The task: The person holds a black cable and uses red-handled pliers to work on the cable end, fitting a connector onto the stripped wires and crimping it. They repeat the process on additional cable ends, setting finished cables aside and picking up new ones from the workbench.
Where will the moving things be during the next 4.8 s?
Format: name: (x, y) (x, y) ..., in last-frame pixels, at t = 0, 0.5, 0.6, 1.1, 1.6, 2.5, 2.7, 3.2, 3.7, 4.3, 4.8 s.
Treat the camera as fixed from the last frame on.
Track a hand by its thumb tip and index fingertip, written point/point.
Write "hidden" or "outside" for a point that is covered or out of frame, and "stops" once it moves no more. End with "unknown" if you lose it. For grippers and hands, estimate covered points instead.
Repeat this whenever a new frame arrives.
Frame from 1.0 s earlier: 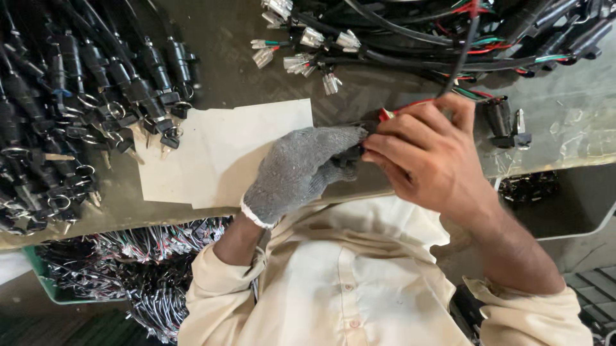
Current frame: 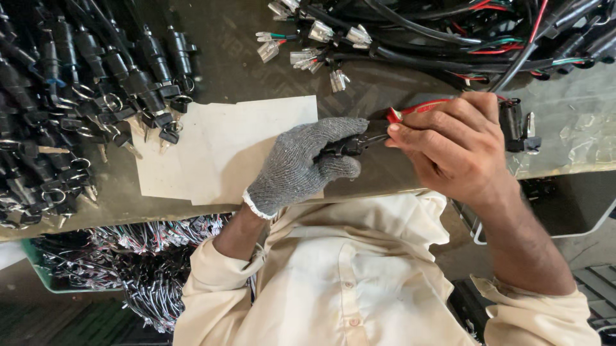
red-handled pliers: (395, 116) (395, 116) (395, 116) (395, 116) (395, 128) (395, 166) (389, 167) (396, 170) (392, 173) (385, 163) (406, 186)
black cable with key switch: (499, 86) (478, 95) (477, 94) (474, 114) (398, 93) (458, 140) (424, 101) (440, 106) (450, 105) (424, 133) (462, 192)
left hand: (360, 173)/(357, 123) (362, 173)/(358, 122) (362, 174)/(359, 124) (354, 177)/(360, 144) (333, 160)/(343, 141) (362, 202)/(363, 134) (363, 194)/(351, 124) (350, 184)/(355, 134) (372, 201)/(362, 132) (366, 192)/(368, 127) (371, 240)/(390, 170)
right hand: (395, 142)/(398, 136) (374, 147)/(376, 129) (371, 151)/(372, 132) (378, 164)/(366, 159) (372, 147)/(410, 105) (363, 161)/(388, 142) (376, 168)/(377, 142) (380, 170)/(396, 152) (357, 164)/(377, 153) (367, 172)/(379, 144) (340, 167)/(377, 160)

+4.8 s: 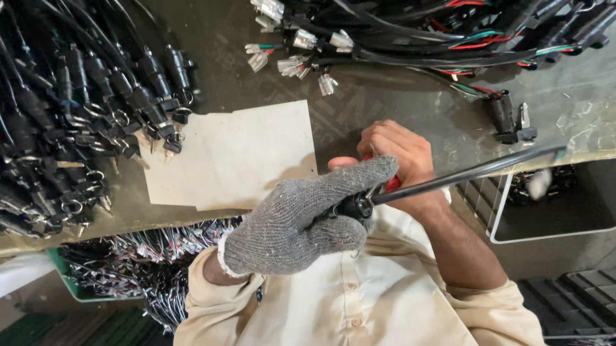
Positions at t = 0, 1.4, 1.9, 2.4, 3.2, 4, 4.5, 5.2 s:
red-handled pliers: (389, 181) (412, 123) stops
black cable with key switch: (438, 183) (73, 85) stops
black cable with key switch: hidden hidden (578, 52) (322, 216) (492, 245) (289, 106) (263, 168) (267, 163)
left hand: (362, 237)/(378, 167) (350, 154)/(351, 113) (429, 160)/(434, 129) (286, 165)/(310, 143) (438, 258)/(448, 244) (342, 138)/(338, 109) (359, 178)/(342, 150) (366, 175)/(358, 142)

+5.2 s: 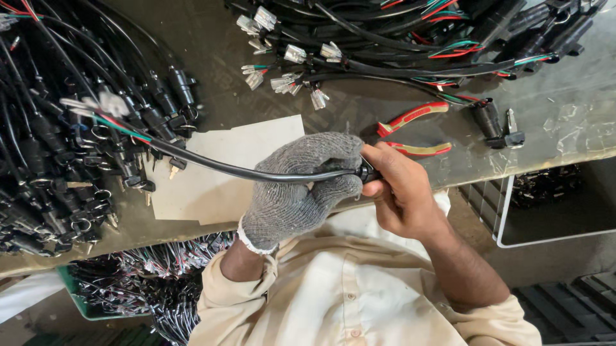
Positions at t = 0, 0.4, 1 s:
black cable with key switch: (265, 176) (275, 143) (269, 162)
left hand: (359, 184)/(350, 153) (355, 177)/(345, 133) (359, 196)/(363, 155)
right hand: (362, 180)/(362, 148) (368, 172)/(355, 153) (355, 177)/(336, 164)

